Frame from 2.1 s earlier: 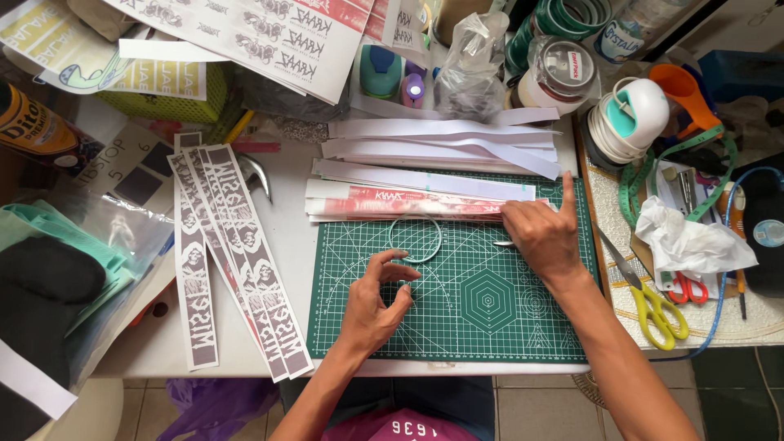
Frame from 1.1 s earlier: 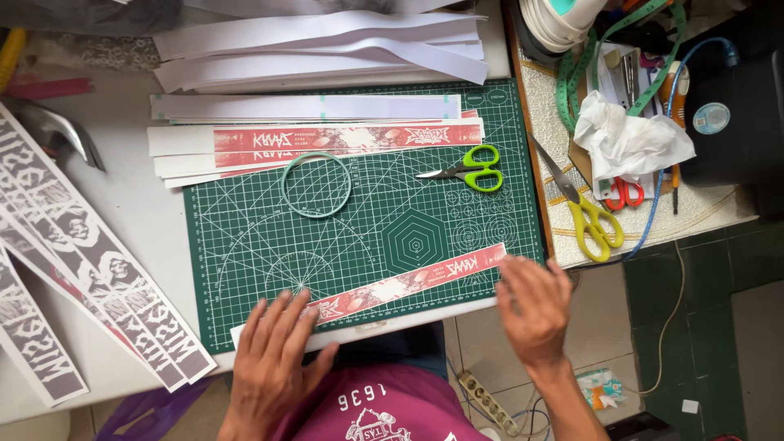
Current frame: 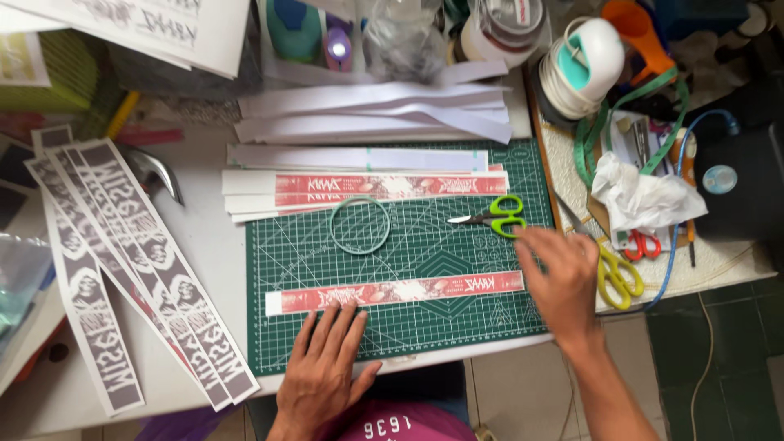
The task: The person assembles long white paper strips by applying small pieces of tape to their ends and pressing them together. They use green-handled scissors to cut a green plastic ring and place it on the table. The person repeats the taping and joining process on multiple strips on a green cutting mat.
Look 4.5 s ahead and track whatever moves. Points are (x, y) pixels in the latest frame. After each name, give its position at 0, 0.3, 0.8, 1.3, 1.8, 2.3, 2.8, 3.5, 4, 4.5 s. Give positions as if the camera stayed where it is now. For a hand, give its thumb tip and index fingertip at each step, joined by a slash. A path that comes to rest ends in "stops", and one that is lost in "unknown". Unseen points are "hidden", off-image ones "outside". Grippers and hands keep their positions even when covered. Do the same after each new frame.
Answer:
plain white strip: (382, 110) (382, 110) (382, 110) (378, 109) (390, 94) (469, 238) (427, 350) (413, 301) (405, 299) (402, 298)
left hand: (379, 358)/(359, 310) (384, 354)/(361, 305) (401, 364)/(368, 302) (403, 360)/(370, 297) (362, 290)/(326, 257) (405, 259)/(379, 158) (307, 372)/(309, 298) (264, 317)/(242, 289) stops
right hand: (516, 248)/(516, 233) (475, 149)/(478, 126) (472, 109)/(474, 105) (470, 106)/(470, 94) (492, 80)/(479, 65) (546, 220)/(538, 201) (553, 331)/(546, 324) (536, 291)/(537, 286) (525, 285)/(531, 278) (522, 283)/(530, 278)

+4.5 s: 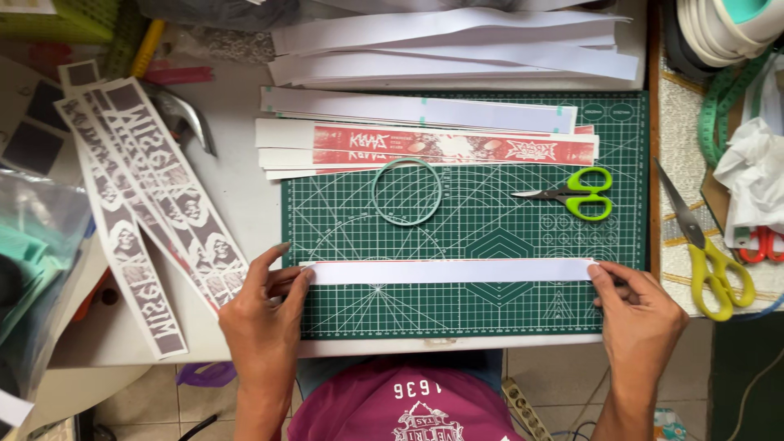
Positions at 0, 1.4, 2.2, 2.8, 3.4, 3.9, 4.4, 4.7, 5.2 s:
plain white strip: (448, 271) (433, 281) (434, 281) (461, 273) (458, 274) (449, 277) (439, 280) (438, 279) (463, 275)
left hand: (304, 274)/(282, 245) (297, 281)/(273, 256) (299, 284)/(273, 258) (309, 275)/(284, 246) (310, 276)/(284, 247) (309, 279)/(283, 250) (303, 282)/(274, 257) (307, 279)/(278, 252) (310, 275)/(284, 245)
right hand: (592, 267)/(602, 261) (592, 276)/(609, 267) (594, 276)/(617, 274) (603, 275)/(627, 276) stops

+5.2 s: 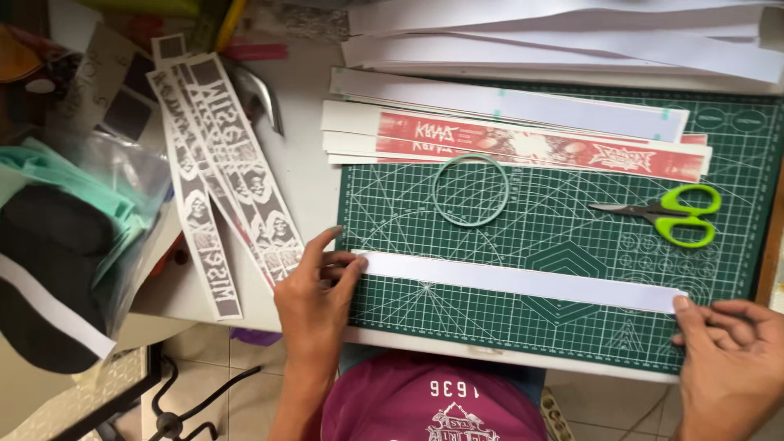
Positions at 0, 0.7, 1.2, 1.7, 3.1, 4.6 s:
plain white strip: (517, 283) (512, 281) (500, 281) (505, 280) (507, 281) (511, 279)
left hand: (359, 262)/(337, 229) (356, 266)/(336, 232) (354, 266)/(330, 235) (357, 265)/(335, 234) (359, 260)/(334, 236) (496, 353)/(480, 295)
right hand: (680, 304)/(716, 308) (682, 307)/(717, 307) (681, 307)/(713, 308) (683, 304)/(713, 305) (685, 327)/(688, 311) (674, 333)/(670, 313)

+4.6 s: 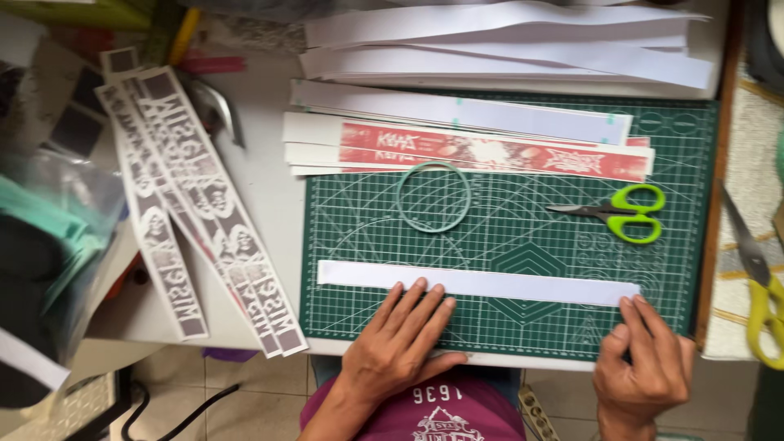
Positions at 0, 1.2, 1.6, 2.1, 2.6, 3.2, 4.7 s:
left hand: (466, 355)/(448, 299) (465, 359)/(447, 297) (466, 357)/(449, 293) (468, 357)/(455, 293) (484, 370)/(466, 286) (510, 376)/(470, 278) (517, 375)/(474, 273)
right hand: (630, 324)/(626, 305) (626, 322)/(629, 301) (564, 329)/(578, 296) (479, 306)/(490, 276) (534, 287)/(529, 245) (480, 262)/(476, 237) (498, 257)/(491, 237)

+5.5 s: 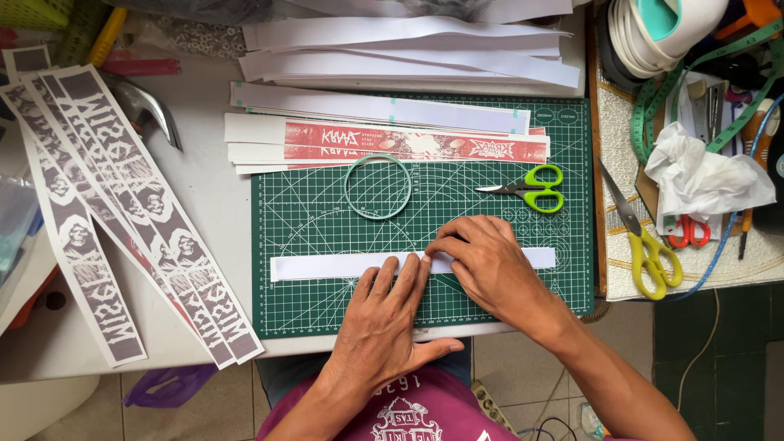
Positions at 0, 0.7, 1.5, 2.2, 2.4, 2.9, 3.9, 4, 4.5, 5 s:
left hand: (466, 350)/(419, 257) (463, 352)/(418, 258) (453, 349)/(415, 256) (479, 401)/(456, 291) (518, 376)/(493, 275) (581, 349)/(556, 262) (588, 351)/(552, 268) (589, 353)/(553, 265) (596, 369)/(553, 265) (595, 370)/(540, 276)
right hand: (448, 261)/(433, 250) (453, 261)/(432, 247) (494, 285)/(488, 270) (483, 312)/(497, 297) (566, 289)/(573, 264) (558, 251)/(557, 229) (541, 240)/(538, 227) (540, 239)/(536, 227) (552, 248)/(546, 228) (547, 252)/(556, 230)

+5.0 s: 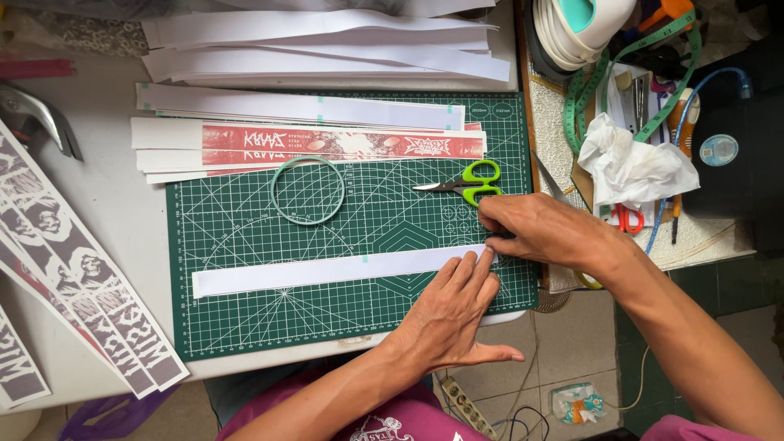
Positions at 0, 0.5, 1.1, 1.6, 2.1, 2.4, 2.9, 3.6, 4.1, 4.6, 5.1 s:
thin green tape roll: (307, 191) (307, 191) (307, 191) (307, 191) (307, 191) (306, 181) (341, 220) (341, 231) (345, 250) (352, 259) (351, 261)
left hand: (536, 364)/(483, 273) (537, 362)/(484, 276) (532, 358)/(484, 273) (539, 344)/(483, 275) (429, 257)/(427, 239) (348, 200)/(331, 191) (314, 242)/(325, 240) (286, 240)/(306, 239) (294, 246)/(311, 253) (313, 244)/(328, 244) (297, 264)/(307, 254)
right hand: (491, 248)/(498, 226) (492, 246)/(501, 221) (490, 243)/(498, 219) (507, 217)/(518, 206) (454, 200)/(458, 189) (404, 227)/(406, 215) (406, 241)/(400, 225) (408, 233)/(400, 207) (385, 271)/(381, 251) (375, 300)/(373, 276) (380, 276)/(383, 258)

